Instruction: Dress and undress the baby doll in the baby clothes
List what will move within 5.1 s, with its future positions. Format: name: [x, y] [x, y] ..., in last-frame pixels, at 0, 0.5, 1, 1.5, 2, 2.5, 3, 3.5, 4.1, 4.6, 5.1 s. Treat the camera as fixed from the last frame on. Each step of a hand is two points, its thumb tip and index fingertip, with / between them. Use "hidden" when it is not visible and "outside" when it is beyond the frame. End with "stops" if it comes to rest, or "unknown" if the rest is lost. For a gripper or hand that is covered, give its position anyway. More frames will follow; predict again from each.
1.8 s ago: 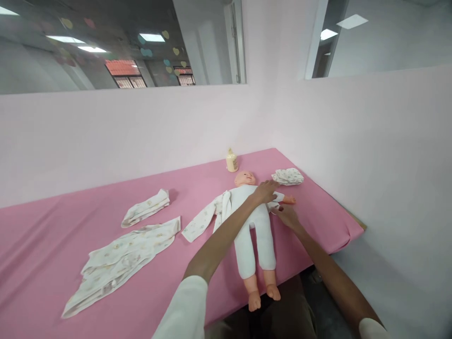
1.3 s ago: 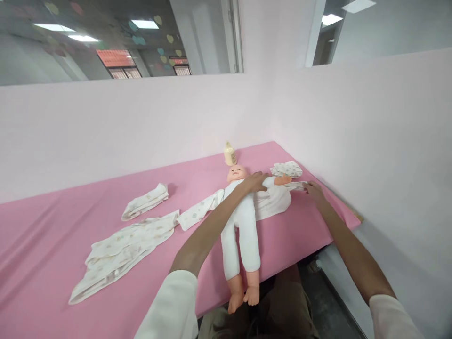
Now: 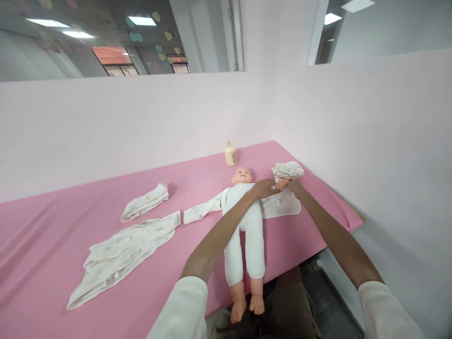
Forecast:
white patterned long-sleeved baby shirt: [275, 203] [274, 201] [267, 188] [264, 195] [262, 196] [257, 194] [253, 208] [254, 206] [241, 208] stops
left hand: [282, 191]/[275, 190] [280, 192]/[275, 191] [263, 191]/[266, 190] [227, 214]/[223, 210] [229, 216]/[225, 220] [214, 205]/[214, 207] [236, 197]/[230, 193] [232, 191]/[232, 192] [238, 188]/[238, 191] stops
right hand: [284, 183]/[286, 184] [281, 185]/[279, 182] [267, 195]/[268, 182] [271, 210]/[274, 214] [266, 212]/[271, 218] [260, 205]/[268, 210] [260, 192]/[263, 195] [253, 188]/[254, 191] [245, 184]/[242, 185] [244, 190]/[237, 188] [243, 193]/[237, 188]

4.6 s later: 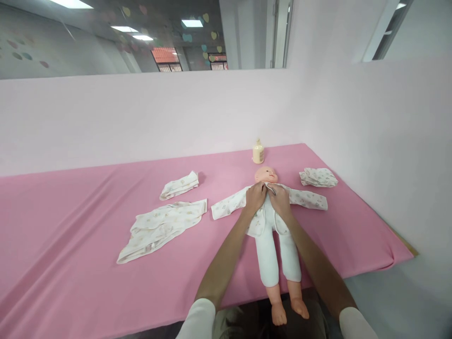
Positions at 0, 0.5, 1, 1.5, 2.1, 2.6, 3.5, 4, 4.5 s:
white patterned long-sleeved baby shirt: [266, 208] [265, 209] [265, 209] [270, 197] [270, 197] [272, 195] [272, 194] [272, 194] [271, 206]
left hand: [264, 186]/[265, 191] [263, 185]/[264, 192] [263, 185]/[263, 191] [264, 203]/[264, 204] [258, 201]/[261, 202] [269, 196]/[268, 200] [271, 196]/[271, 199] [269, 198]/[273, 200] [270, 196]/[272, 204]
right hand: [270, 190]/[264, 186] [270, 193]/[263, 187] [268, 194]/[263, 186] [279, 203]/[274, 203] [279, 201]/[275, 199] [278, 198]/[274, 197] [278, 197]/[274, 198] [277, 201]/[271, 197] [278, 203]/[269, 197]

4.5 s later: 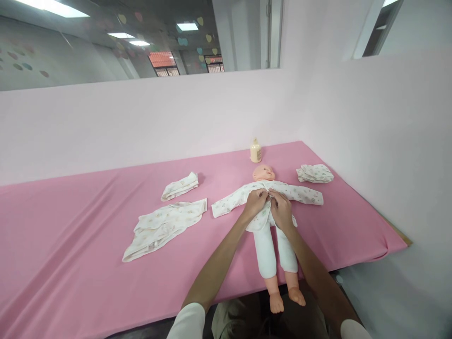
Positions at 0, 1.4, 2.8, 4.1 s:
white patterned long-sleeved baby shirt: [268, 202] [270, 193] [267, 204] [268, 203]

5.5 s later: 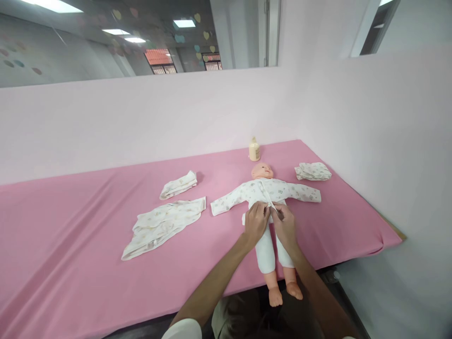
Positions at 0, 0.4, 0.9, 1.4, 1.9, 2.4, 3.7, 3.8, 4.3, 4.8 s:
left hand: [267, 208]/[268, 209] [266, 208]/[268, 210] [266, 208]/[270, 207] [266, 203]/[269, 208] [263, 205]/[267, 202] [264, 204]/[264, 200] [240, 193]/[243, 195] [243, 185]/[245, 188] [242, 209]/[244, 210] [239, 204]/[241, 205]
right hand: [273, 209]/[270, 209] [274, 215]/[265, 211] [275, 215]/[264, 208] [271, 216]/[266, 202] [269, 218]/[261, 206] [269, 218]/[264, 206] [292, 191]/[292, 195] [289, 184]/[288, 188] [291, 207]/[297, 213] [291, 195]/[289, 198]

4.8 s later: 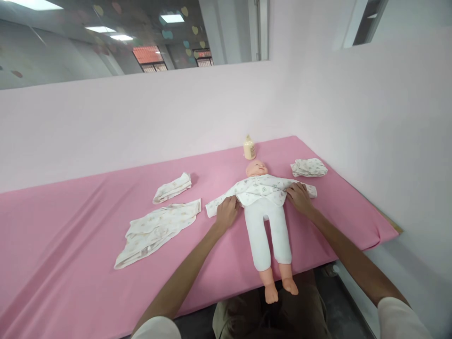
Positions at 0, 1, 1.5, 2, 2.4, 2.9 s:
white green-patterned baby pants: [309, 168] [309, 167] [304, 164] [277, 221] [281, 228] [272, 243]
left hand: [235, 205]/[237, 206] [240, 190]/[239, 196] [238, 194]/[237, 203] [275, 199]/[274, 194] [273, 204]/[265, 199] [258, 220]/[257, 220]
right hand: [287, 193]/[286, 197] [301, 178]/[302, 174] [313, 168]/[309, 168] [286, 208]/[293, 187] [300, 212]/[299, 217] [283, 233]/[281, 216]

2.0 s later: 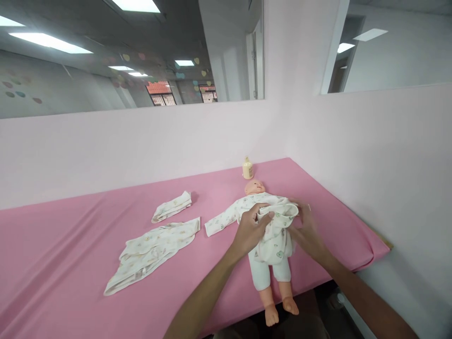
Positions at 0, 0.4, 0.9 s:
white green-patterned baby pants: [276, 232] [282, 234] [275, 247]
left hand: [273, 212]/[273, 209] [271, 214]/[265, 211] [260, 226]/[258, 229]
right hand: [283, 220]/[289, 201] [294, 221]/[294, 225] [281, 239]/[279, 225]

